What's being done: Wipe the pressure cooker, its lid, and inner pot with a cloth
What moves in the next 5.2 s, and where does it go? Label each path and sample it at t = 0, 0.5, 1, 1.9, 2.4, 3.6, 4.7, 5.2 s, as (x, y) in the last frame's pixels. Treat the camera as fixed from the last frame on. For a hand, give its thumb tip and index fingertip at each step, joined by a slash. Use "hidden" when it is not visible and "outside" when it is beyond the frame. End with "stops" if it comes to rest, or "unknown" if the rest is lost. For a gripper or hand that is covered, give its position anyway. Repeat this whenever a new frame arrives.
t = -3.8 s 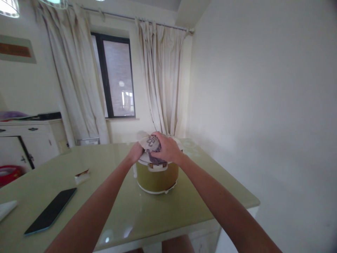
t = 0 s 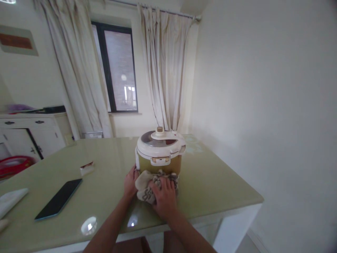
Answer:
grey and beige patterned cloth: (152, 186) (129, 174) (132, 163) (144, 139) (154, 154) (132, 161) (136, 146) (144, 167)
left hand: (136, 170)/(139, 165) (127, 191)/(115, 176) unknown
right hand: (153, 194)/(151, 181) (128, 185)/(127, 168) (136, 164)/(132, 155) (155, 122)/(150, 124) (151, 130)/(153, 133) (153, 128)/(154, 132) stops

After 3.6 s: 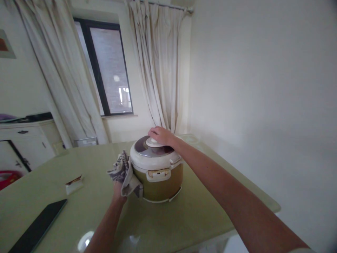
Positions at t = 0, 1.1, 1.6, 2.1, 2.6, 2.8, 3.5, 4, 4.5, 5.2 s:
grey and beige patterned cloth: (124, 174) (129, 156) (138, 182) (164, 192) (166, 202) (141, 190) (160, 161) (147, 158) (160, 157) (127, 175)
left hand: (130, 171)/(129, 161) (129, 152)/(127, 149) (142, 186)/(136, 177) (184, 198)/(189, 195) (163, 205)/(172, 205) (141, 191)/(138, 180) (158, 158)/(162, 145) (146, 155)/(148, 145) (167, 156)/(171, 144) (128, 172)/(122, 169)
right hand: (147, 133)/(149, 137) (148, 133)/(149, 137) (148, 133)/(150, 137) (149, 133)/(150, 137) (148, 133)/(149, 136) (148, 133)/(148, 136) (154, 119)/(149, 128) (158, 115)/(147, 130) (148, 124)/(146, 136) (144, 133)/(148, 140)

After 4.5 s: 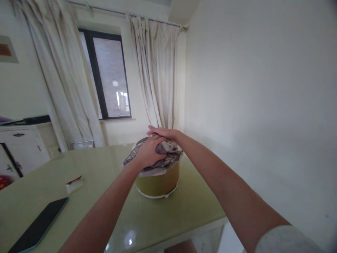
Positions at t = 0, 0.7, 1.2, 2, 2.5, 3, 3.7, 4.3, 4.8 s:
grey and beige patterned cloth: (158, 155) (127, 173) (152, 188) (158, 197) (141, 188) (137, 147) (155, 156) (135, 144) (128, 172)
left hand: (164, 153)/(168, 143) (129, 170)/(123, 167) (161, 194)/(166, 184) (161, 200)/(167, 199) (142, 191)/(139, 181) (141, 141)/(139, 139) (169, 161)/(170, 147) (139, 136)/(140, 136) (127, 168)/(123, 164)
right hand: (148, 126)/(146, 137) (145, 134)/(147, 140) (144, 134)/(148, 140) (145, 136)/(148, 140) (145, 136)/(147, 140) (146, 133)/(146, 132) (156, 121)/(151, 132) (151, 128)/(151, 135) (147, 132)/(149, 135)

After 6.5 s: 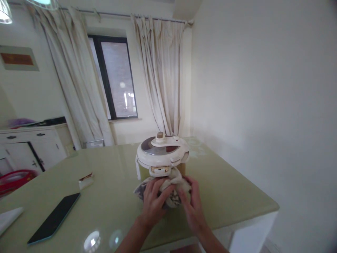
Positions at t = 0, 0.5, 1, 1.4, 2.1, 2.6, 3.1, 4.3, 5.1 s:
grey and beige patterned cloth: (168, 190) (191, 135) (177, 135) (169, 136) (182, 136) (181, 134) (171, 138) (171, 143) (170, 143)
left hand: (167, 195)/(174, 187) (181, 151)/(180, 132) (163, 134)/(157, 128) (161, 136)/(162, 135) (161, 136)/(161, 134) (161, 136)/(161, 134) (156, 133)/(159, 138) unknown
right hand: (181, 187)/(180, 178) (186, 143)/(195, 130) unknown

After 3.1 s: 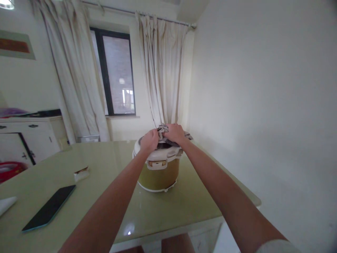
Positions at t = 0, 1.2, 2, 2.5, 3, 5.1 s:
grey and beige patterned cloth: (168, 136) (168, 140) (167, 140) (163, 145) (166, 143) hidden
right hand: (162, 132)/(165, 129) (163, 140)/(164, 135) (164, 140)/(164, 133) (165, 149)/(163, 139) (169, 148)/(168, 138) unknown

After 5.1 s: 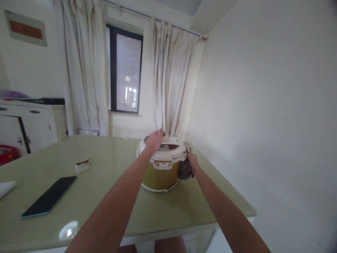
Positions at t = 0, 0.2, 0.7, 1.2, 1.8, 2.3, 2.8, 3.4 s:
grey and beige patterned cloth: hidden (191, 153) (167, 145) (170, 146) (174, 137) (174, 142) (172, 136) (183, 142)

